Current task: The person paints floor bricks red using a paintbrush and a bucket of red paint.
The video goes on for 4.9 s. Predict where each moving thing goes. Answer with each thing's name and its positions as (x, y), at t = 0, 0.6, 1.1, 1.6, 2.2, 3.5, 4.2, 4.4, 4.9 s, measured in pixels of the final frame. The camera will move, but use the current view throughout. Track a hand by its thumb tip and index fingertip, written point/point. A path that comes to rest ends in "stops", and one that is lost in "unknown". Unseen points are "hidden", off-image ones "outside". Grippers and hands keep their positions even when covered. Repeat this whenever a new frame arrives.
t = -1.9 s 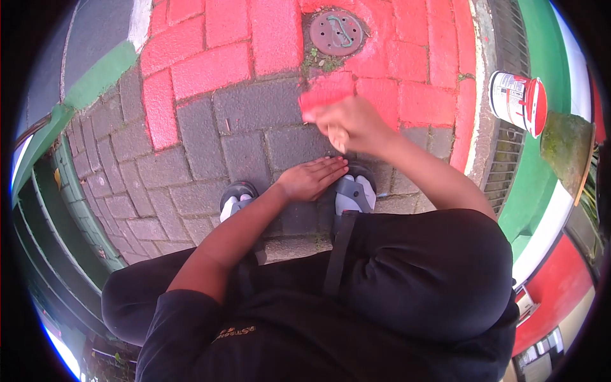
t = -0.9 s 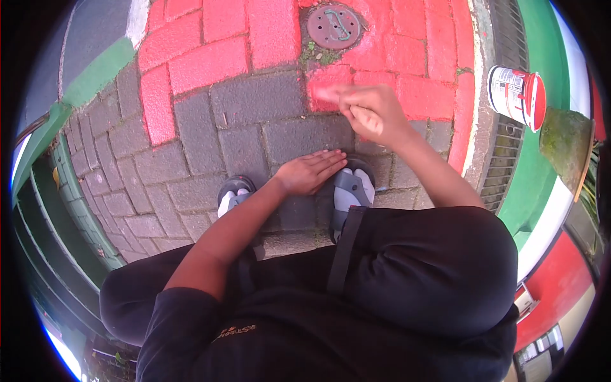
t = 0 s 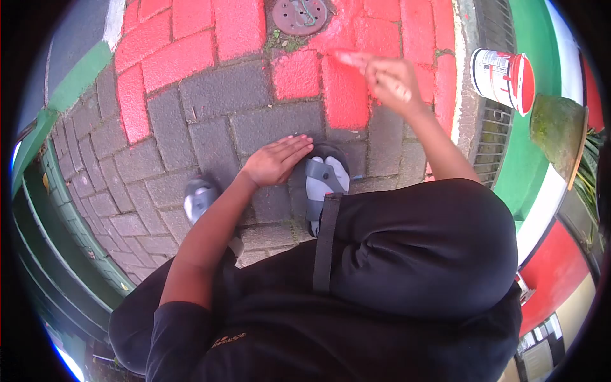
wooden-handled paintbrush: (368, 67) (559, 118) (529, 97) (540, 117) (544, 105) (300, 94) (251, 89) (189, 111) (294, 71)
left hand: (291, 163)/(311, 145) (292, 155)/(307, 136) (291, 162)/(306, 145) (283, 162)/(299, 144) (187, 176)/(209, 156) (201, 193)/(208, 179) (181, 205)/(176, 204) (189, 202)/(186, 200) (183, 197)/(181, 196)
right hand: (365, 73)/(366, 79) (560, 120)/(567, 133) (531, 91)/(534, 94) (544, 116)/(549, 123) (548, 122)/(546, 111) (311, 85)/(313, 85) (251, 83)/(251, 94) (185, 113)/(188, 113) (286, 64)/(285, 68)

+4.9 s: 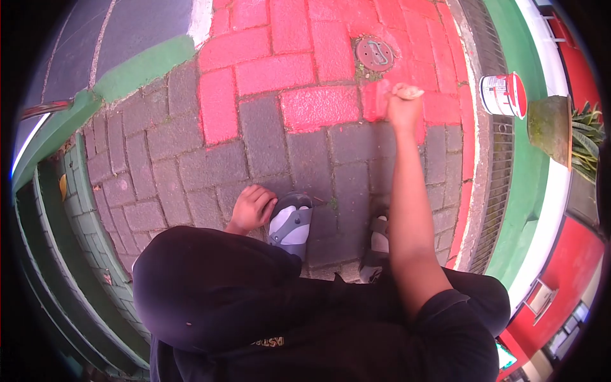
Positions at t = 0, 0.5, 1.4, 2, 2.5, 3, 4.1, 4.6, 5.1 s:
wooden-handled paintbrush: (390, 94) (398, 102) (337, 99) (342, 83) (344, 39) (341, 57) (300, 93) (306, 79) (306, 92)
right hand: (384, 88)/(382, 91) (401, 91)/(400, 102) (327, 92)/(326, 97) (353, 87)/(354, 89) (349, 45)/(352, 49) (352, 60)/(355, 63) (310, 93)/(313, 95) (312, 70)/(311, 74) unknown

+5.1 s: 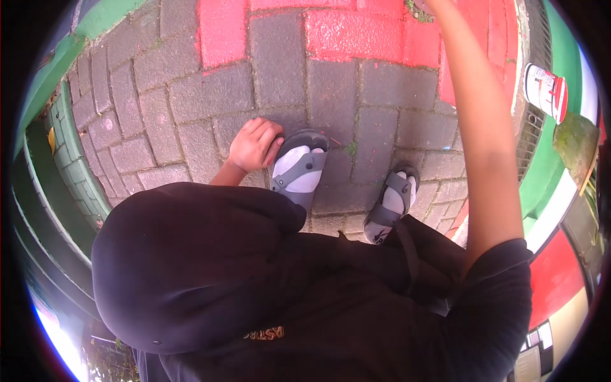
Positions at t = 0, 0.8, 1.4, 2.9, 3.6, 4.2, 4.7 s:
wooden-handled paintbrush: (346, 12) (342, 39) (455, 52) (455, 60) (428, 62) (419, 79) (458, 60)

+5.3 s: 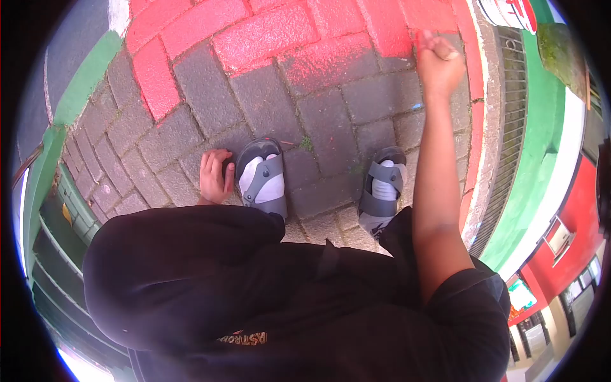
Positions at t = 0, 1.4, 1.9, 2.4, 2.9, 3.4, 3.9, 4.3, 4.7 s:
wooden-handled paintbrush: (428, 43) (307, 67) (285, 82) (393, 40) (347, 56) (300, 66) (305, 74) (304, 77) (311, 71)
left hand: (230, 163)/(228, 154) (229, 163)/(226, 154) (230, 162)/(228, 154) (240, 158)/(238, 147) stops
right hand: (416, 41)/(412, 43) (307, 69)/(320, 73) (289, 86)/(292, 89) (373, 38)/(378, 46) (345, 55)/(353, 55) (293, 71)/(307, 78) (298, 70)/(308, 79) (303, 73)/(311, 84) (314, 67)/(321, 76)

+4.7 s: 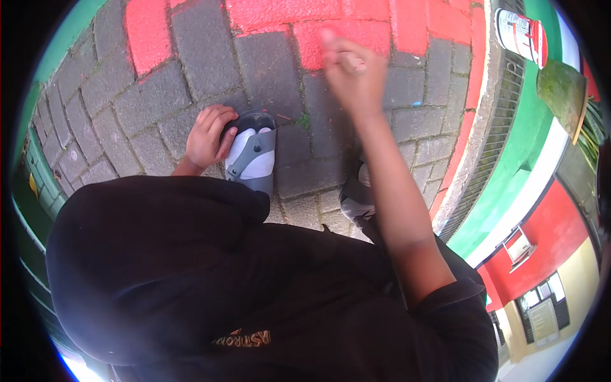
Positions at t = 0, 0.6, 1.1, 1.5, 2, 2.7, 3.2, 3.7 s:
wooden-handled paintbrush: (336, 48) (379, 40) (433, 47) (395, 49) (396, 41) (428, 52) (359, 53) (521, 92)
left hand: (233, 128)/(233, 115) (233, 128)/(234, 115) (242, 123)/(242, 109) (239, 113)/(241, 97) stops
right hand: (340, 45)/(344, 56) (384, 37)/(380, 48) (423, 43)/(427, 55) (388, 43)/(403, 52) (391, 42)/(405, 51) (428, 50)/(441, 61) (357, 59)/(370, 70) (518, 89)/(528, 96)

